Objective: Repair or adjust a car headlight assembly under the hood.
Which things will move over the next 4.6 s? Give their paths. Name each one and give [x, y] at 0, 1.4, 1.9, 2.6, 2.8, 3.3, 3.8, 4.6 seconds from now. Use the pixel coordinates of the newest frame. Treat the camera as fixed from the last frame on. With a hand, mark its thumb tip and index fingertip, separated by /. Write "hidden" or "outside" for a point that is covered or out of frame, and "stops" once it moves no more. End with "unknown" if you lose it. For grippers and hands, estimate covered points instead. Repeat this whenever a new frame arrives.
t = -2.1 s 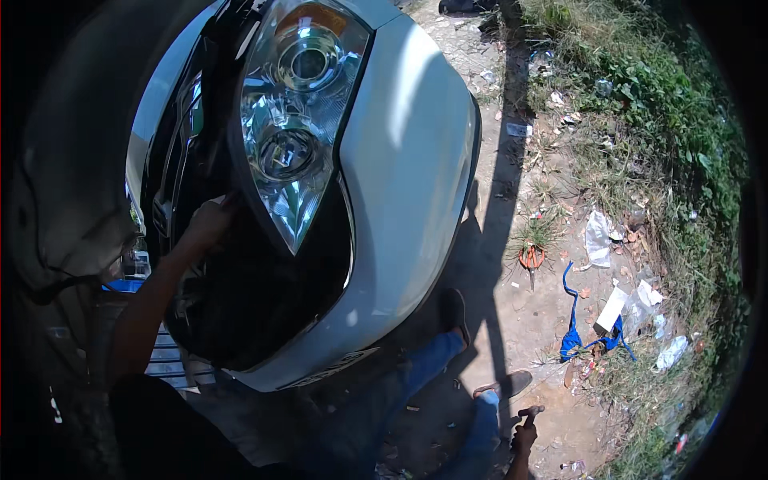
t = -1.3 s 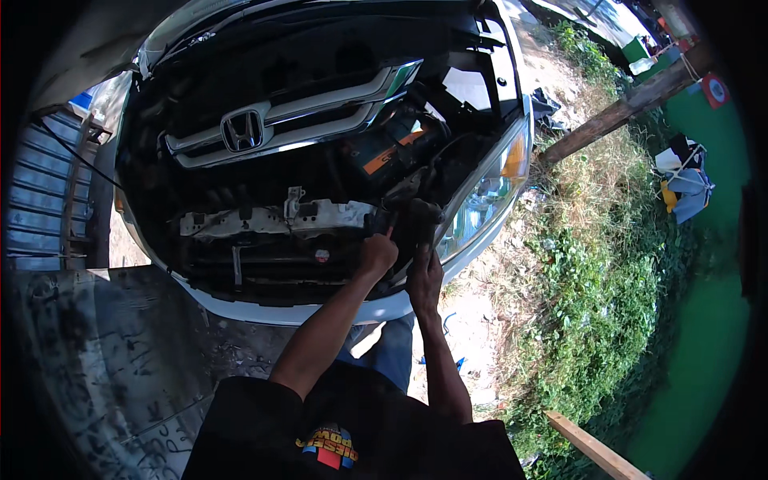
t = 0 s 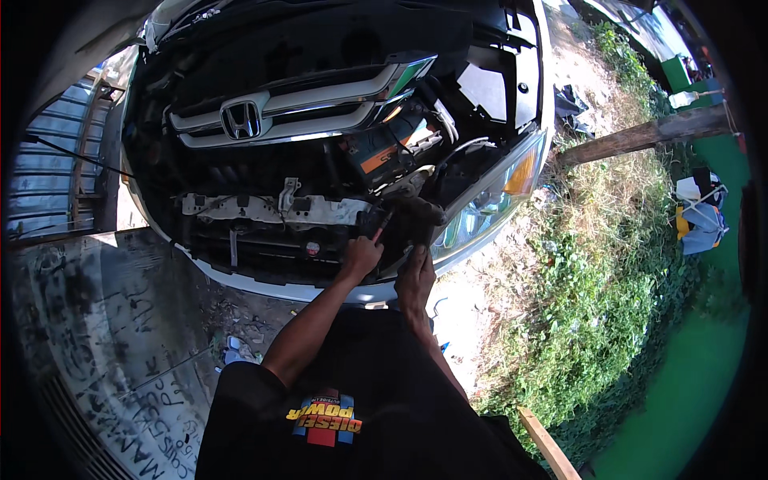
ball-peen hammer: [421, 226] [484, 306] [471, 344] [451, 342] [437, 345] [432, 332] [403, 317] [403, 317]
red-handled pliers: [379, 230] [384, 233] [369, 242] [343, 258] [341, 285] [330, 332] [342, 343] [402, 283]
left hand: [381, 245]/[369, 251] [380, 245]/[372, 236] [387, 228]/[376, 220] [337, 272]/[344, 260] [333, 298]/[339, 289] [327, 338]/[331, 339] [328, 350]/[338, 352] [381, 224]/[382, 217]
right hand: [423, 248]/[408, 255] [480, 322]/[465, 334] [467, 359]/[450, 366] [451, 348]/[438, 356] [436, 343]/[432, 351] [429, 339]/[428, 347] [393, 335]/[392, 331] [396, 306]/[403, 294]

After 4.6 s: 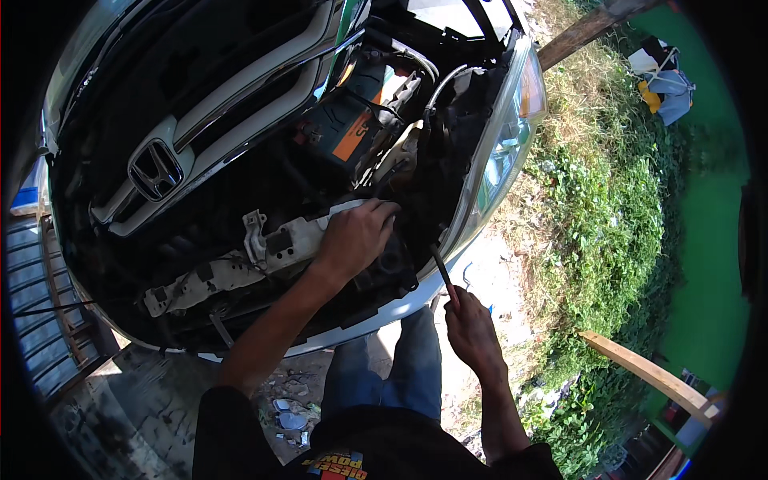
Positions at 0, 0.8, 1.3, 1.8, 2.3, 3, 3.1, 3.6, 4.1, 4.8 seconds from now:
red-handled pliers: [446, 278] [414, 248] [414, 244] [412, 244] [406, 257] [412, 251] [417, 250] [427, 236] [428, 244] [437, 251]
left hand: [390, 218]/[387, 208] [401, 196]/[397, 184] [404, 191]/[398, 180] [395, 186]/[387, 184] [376, 179]/[373, 181] [391, 202]/[380, 203] [396, 214]/[386, 219] [401, 228]/[400, 235] [403, 223]/[409, 232] [405, 226]/[408, 224]
right hand: [453, 309]/[453, 290] [412, 250]/[430, 266] [410, 241]/[429, 253] [409, 249]/[424, 265] [404, 258]/[420, 266] [411, 258]/[419, 269] [419, 260]/[424, 272] [427, 260]/[432, 273] [437, 259]/[437, 259] [439, 269]/[436, 286]

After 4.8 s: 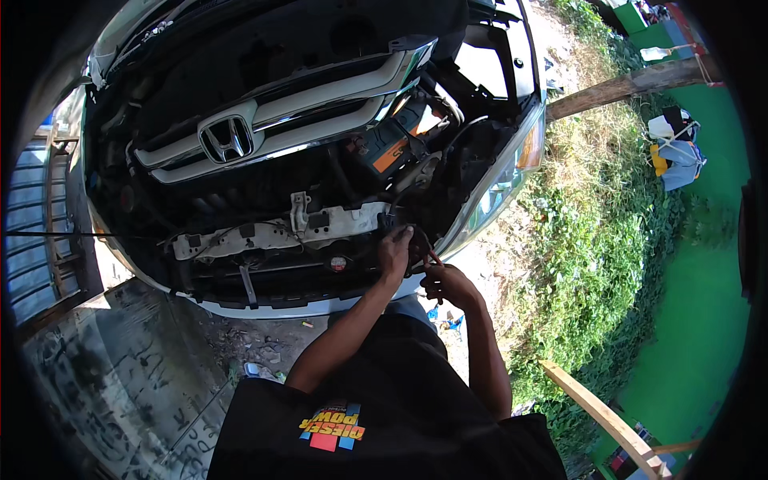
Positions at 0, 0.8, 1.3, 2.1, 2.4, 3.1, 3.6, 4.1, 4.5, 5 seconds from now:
ball-peen hammer: [415, 302] [415, 302] [415, 302] [415, 302] [415, 302] [415, 302] [415, 302] [410, 294] [423, 312] [431, 245]
red-handled pliers: [431, 253] [407, 243] [403, 237] [400, 224] [393, 226] hidden hidden hidden [359, 221] [394, 233]
left hand: [410, 229]/[412, 228] [400, 194]/[394, 193] [395, 198]/[390, 195] [396, 212]/[391, 209] [402, 232]/[383, 239] [422, 197]/[395, 215] [329, 193]/[336, 178] [323, 212]/[311, 200] [366, 232]/[343, 237] [391, 247]/[385, 252]
right hand: [429, 267]/[424, 280] [403, 258]/[398, 264] [399, 235]/[391, 246] [396, 221]/[381, 237] [385, 216]/[375, 226] [392, 194]/[367, 195] [423, 336]/[417, 328] [402, 301]/[411, 301] [417, 316]/[413, 317] [432, 273]/[436, 265]

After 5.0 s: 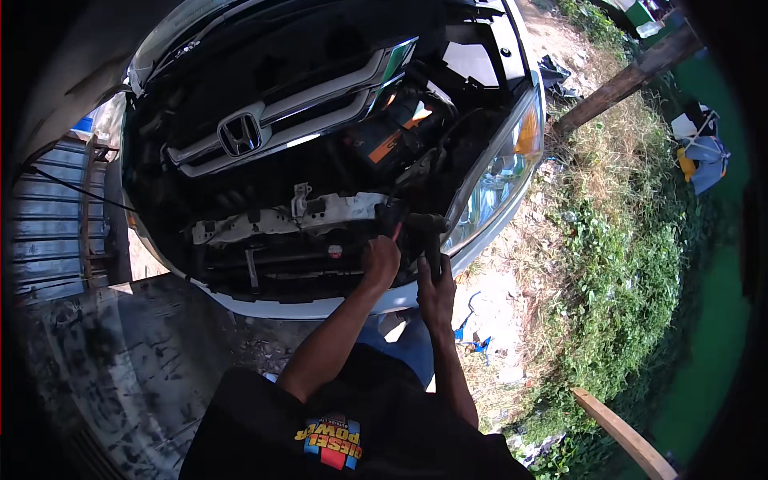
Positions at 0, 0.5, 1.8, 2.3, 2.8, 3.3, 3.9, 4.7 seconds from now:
ball-peen hammer: [430, 240] [419, 226] [451, 224] [445, 227] [417, 223] [456, 198] [485, 249] [501, 286]
left hand: [393, 245]/[388, 251] [398, 247]/[391, 258] [393, 243]/[389, 253] [393, 236]/[386, 244] [391, 242]/[385, 253] [386, 243]/[382, 250] [397, 237]/[405, 248] [397, 244]/[391, 230]
right hand: [423, 262]/[432, 258] [413, 235]/[429, 232] [441, 239]/[441, 247] [437, 244]/[439, 255] [409, 234]/[423, 238] [434, 211]/[439, 218] [474, 267]/[471, 278] [494, 300]/[490, 312]

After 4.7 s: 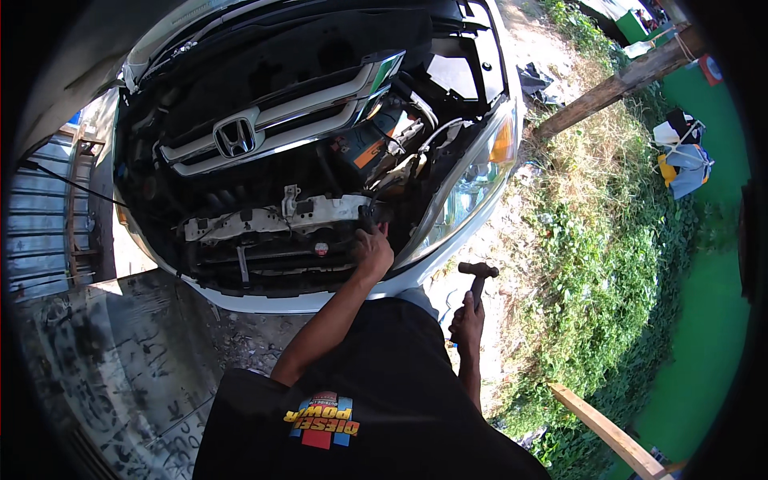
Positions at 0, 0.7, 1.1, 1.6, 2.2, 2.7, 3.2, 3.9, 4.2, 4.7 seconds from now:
ball-peen hammer: [478, 282] [484, 274] [413, 234] [411, 237] [400, 235] [478, 278] [446, 352] [402, 336] hidden hidden
red-handled pliers: [383, 228] [377, 228] [380, 234] [379, 235] [373, 235] [387, 240] [373, 232] [375, 240] [377, 269] [421, 301]
left hand: [381, 241]/[376, 228] [382, 234]/[382, 241] [386, 239]/[375, 250] [380, 244]/[369, 249] [376, 245]/[366, 248] [389, 235]/[398, 239] [375, 229]/[378, 238] [375, 246]/[372, 253] [380, 282]/[377, 290] [382, 285]/[381, 275]
right hand: [471, 295]/[467, 305] [478, 281]/[475, 291] [409, 240]/[412, 249] [400, 233]/[407, 238] [399, 239]/[408, 242] [459, 289]/[457, 297] [440, 354]/[436, 361] [396, 346]/[400, 346] [408, 307]/[403, 305] [415, 319]/[415, 304]

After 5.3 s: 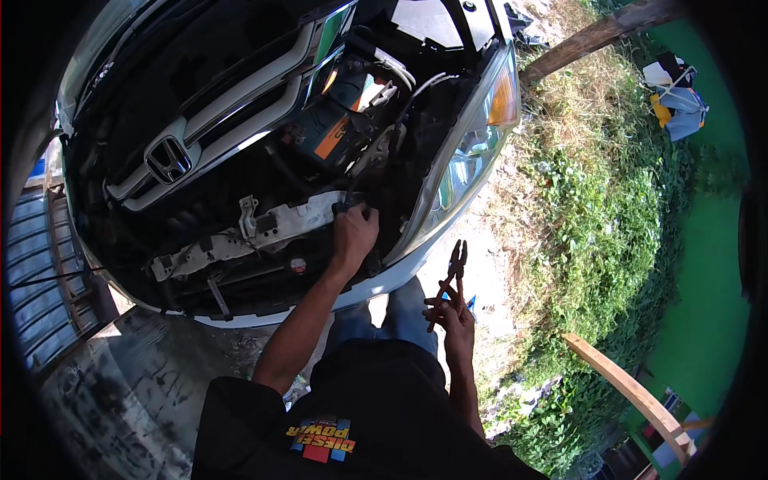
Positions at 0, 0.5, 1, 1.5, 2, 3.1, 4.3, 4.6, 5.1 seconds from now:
red-handled pliers: [451, 283] [406, 261] [396, 253] [398, 272] [449, 335] [408, 265] hidden hidden hidden
orange-handled scissors: hidden hidden hidden hidden [461, 251] [437, 254] [419, 290] [398, 263] [383, 239]
left hand: [373, 208]/[368, 215] [368, 223]/[368, 221] [361, 237]/[356, 234] [372, 219]/[375, 215] [346, 213]/[340, 186] [310, 206]/[299, 192] [368, 216]/[365, 213] [362, 209]/[359, 210] [360, 202]/[356, 208]
right hand: [446, 304]/[442, 288] [412, 286]/[412, 278] [400, 272]/[396, 283] [402, 297]/[403, 299] [438, 340]/[435, 342] [429, 256]/[436, 251] [406, 322]/[411, 303] [393, 285]/[388, 285] [381, 236]/[361, 251]

